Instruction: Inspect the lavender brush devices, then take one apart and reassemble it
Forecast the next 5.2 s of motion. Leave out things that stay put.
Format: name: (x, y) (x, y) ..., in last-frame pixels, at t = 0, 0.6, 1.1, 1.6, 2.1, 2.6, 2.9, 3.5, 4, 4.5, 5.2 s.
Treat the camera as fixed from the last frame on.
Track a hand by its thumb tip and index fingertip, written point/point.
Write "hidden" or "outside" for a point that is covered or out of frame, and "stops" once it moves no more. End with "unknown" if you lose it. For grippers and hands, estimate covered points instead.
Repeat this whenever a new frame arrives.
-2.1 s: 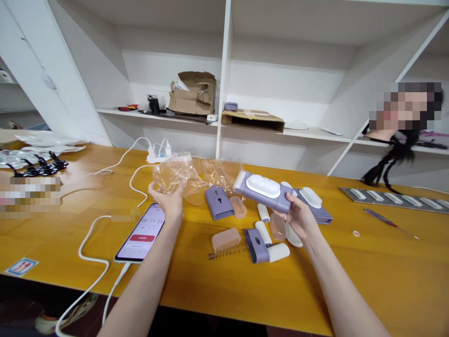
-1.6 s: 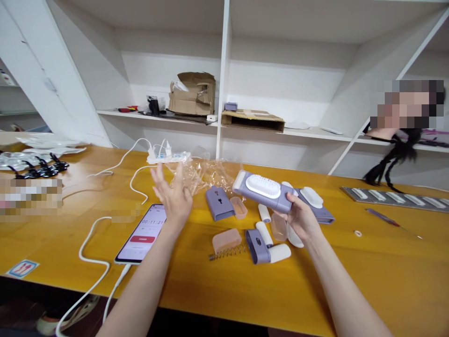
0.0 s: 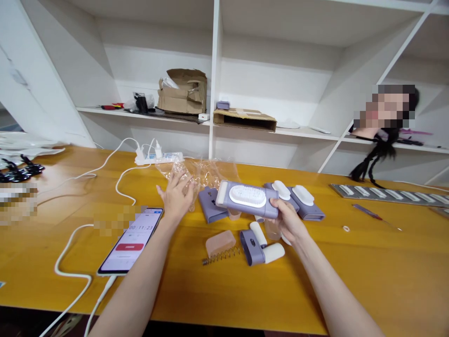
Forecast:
lavender brush device with white bristles: (248, 199) (238, 210) (232, 216) (235, 218) (273, 187) (266, 189) (268, 189) (264, 190) (256, 195) (230, 221) (228, 225)
translucent pink case: (220, 243) (220, 243) (220, 243) (220, 243) (227, 236) (232, 230) (234, 227) (239, 219) (241, 215) (232, 200) (232, 200)
metal coil spring: (221, 256) (221, 256) (221, 256) (221, 256) (221, 256) (218, 247) (222, 235) (228, 229) hidden hidden hidden
lavender end cap: (251, 248) (251, 248) (251, 248) (251, 248) (251, 248) (254, 247) (257, 245) (264, 235) (262, 228) hidden hidden
small white bottle: (274, 253) (274, 253) (274, 253) (274, 253) (274, 253) (274, 253) (277, 257) (285, 255) (282, 252) (282, 252) hidden
small white bottle: (257, 233) (257, 233) (257, 233) (257, 233) (257, 233) (257, 233) (265, 232) (273, 230) (273, 230) hidden hidden
left hand: (194, 184)/(196, 178) (210, 193)/(212, 187) (204, 198)/(213, 199) (203, 198)/(213, 194) (230, 251)/(228, 222) (246, 270)/(254, 229) (255, 266)/(263, 231) (267, 254)/(269, 221) (258, 242)/(259, 225) (203, 196)/(211, 196) (199, 202)/(206, 205)
right hand: (269, 200)/(270, 200) (261, 206)/(261, 208) (256, 217)/(253, 217) (260, 223)/(265, 224) (294, 197)/(289, 195) (287, 199)/(285, 196) (289, 197)/(286, 194) (284, 198)/(282, 202) (276, 203)/(276, 209) (253, 222)/(255, 223) (252, 231)/(253, 228)

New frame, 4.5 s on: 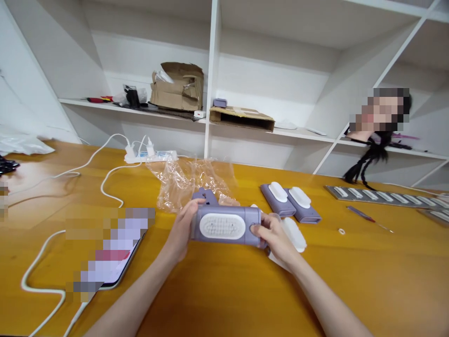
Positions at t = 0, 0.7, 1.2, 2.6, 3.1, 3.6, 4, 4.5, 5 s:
lavender brush device with white bristles: (226, 226) (223, 231) (223, 231) (227, 231) (222, 230) (223, 228) (222, 226) (222, 228) (232, 213)
left hand: (197, 199)/(206, 199) (192, 205)/(200, 208) (191, 207)/(200, 207) (198, 211)/(203, 209) (192, 216)/(199, 211) (191, 208)/(199, 207) (189, 209)/(196, 206) (189, 211)/(196, 209) (191, 200)/(194, 190)
right hand: (251, 227)/(252, 227) (249, 237)/(250, 233) (250, 245)/(250, 235) (254, 240)/(247, 213) (250, 239)/(244, 214) (250, 235)/(248, 209) (254, 232)/(251, 204) (252, 234)/(250, 209) (263, 238)/(253, 227)

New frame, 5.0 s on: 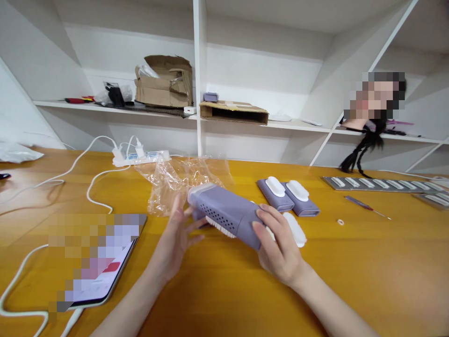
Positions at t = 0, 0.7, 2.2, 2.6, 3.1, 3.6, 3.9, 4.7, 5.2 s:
lavender brush device with white bristles: (226, 214) (204, 219) (203, 226) (197, 230) (193, 227) (203, 203) (216, 195) (190, 215) (193, 213)
left hand: (180, 203)/(185, 191) (186, 210)/(186, 200) (198, 226)/(189, 210) (194, 229)/(184, 209) (197, 230)/(183, 205) (197, 204)/(188, 195) (209, 206)/(192, 187) (210, 216)/(204, 201) (203, 213)/(204, 198)
right hand: (260, 238)/(248, 229) (229, 243)/(234, 211) (243, 236)/(232, 220) (232, 244)/(227, 224) (230, 244)/(228, 223) (232, 220)/(230, 210) (234, 217)/(241, 209) (224, 238)/(217, 225) (234, 229)/(227, 213)

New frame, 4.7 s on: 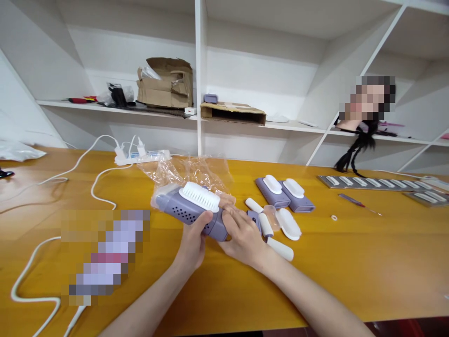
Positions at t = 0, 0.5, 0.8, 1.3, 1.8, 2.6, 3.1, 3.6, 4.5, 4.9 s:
lavender brush device with white bristles: (193, 209) (195, 206) (195, 209) (198, 215) (194, 214) (196, 208) (191, 209) (196, 211) (208, 200) (216, 202)
left hand: (211, 209)/(206, 196) (205, 206)/(205, 193) (209, 213)/(204, 196) (214, 218)/(207, 203) (205, 215)/(208, 205) (217, 214)/(202, 198) (213, 216)/(204, 199) (205, 211)/(200, 198) (209, 209)/(206, 193) (210, 206)/(195, 186)
right hand: (225, 231)/(218, 218) (234, 222)/(227, 206) (236, 222)/(226, 209) (231, 231)/(232, 238) (219, 238)/(224, 243) (221, 226)/(221, 220) (218, 231)/(219, 223) (215, 234)/(218, 228) (231, 224)/(228, 194) (226, 233)/(218, 211)

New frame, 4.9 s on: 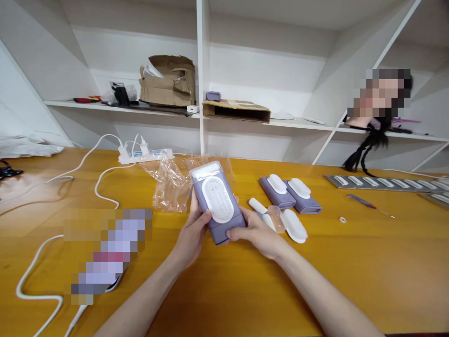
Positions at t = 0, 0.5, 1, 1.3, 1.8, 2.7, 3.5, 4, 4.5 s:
lavender brush device with white bristles: (217, 202) (217, 203) (216, 201) (217, 202) (217, 198) (222, 194) (217, 197) (221, 206) (220, 200)
left hand: (212, 206)/(197, 185) (208, 208)/(197, 192) (206, 207)/(191, 188) (207, 209)/(193, 188) (200, 203)/(190, 182) (202, 208)/(192, 182) (224, 231)/(212, 198) (227, 233)/(217, 203) (225, 227)/(211, 198)
right hand: (228, 235)/(220, 212) (225, 238)/(221, 218) (219, 237)/(217, 219) (218, 240)/(217, 224) (218, 231)/(222, 227) (224, 222)/(231, 224) (222, 224)/(219, 218) (223, 252)/(219, 221) (225, 239)/(220, 221)

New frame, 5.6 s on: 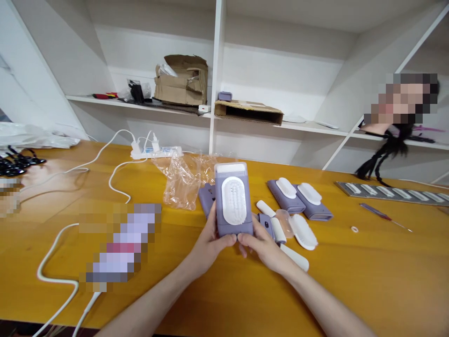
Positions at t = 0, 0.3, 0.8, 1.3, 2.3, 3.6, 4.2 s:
left hand: (237, 235)/(225, 199) (233, 244)/(215, 203) (235, 234)/(216, 202) (239, 233)/(223, 200) (235, 237)/(221, 197) (238, 240)/(224, 198) (235, 240)/(226, 199)
right hand: (238, 236)/(233, 217) (235, 239)/(234, 223) (233, 236)/(232, 219) (235, 234)/(237, 229) (238, 240)/(235, 220) (235, 249)/(230, 219) (236, 245)/(230, 231)

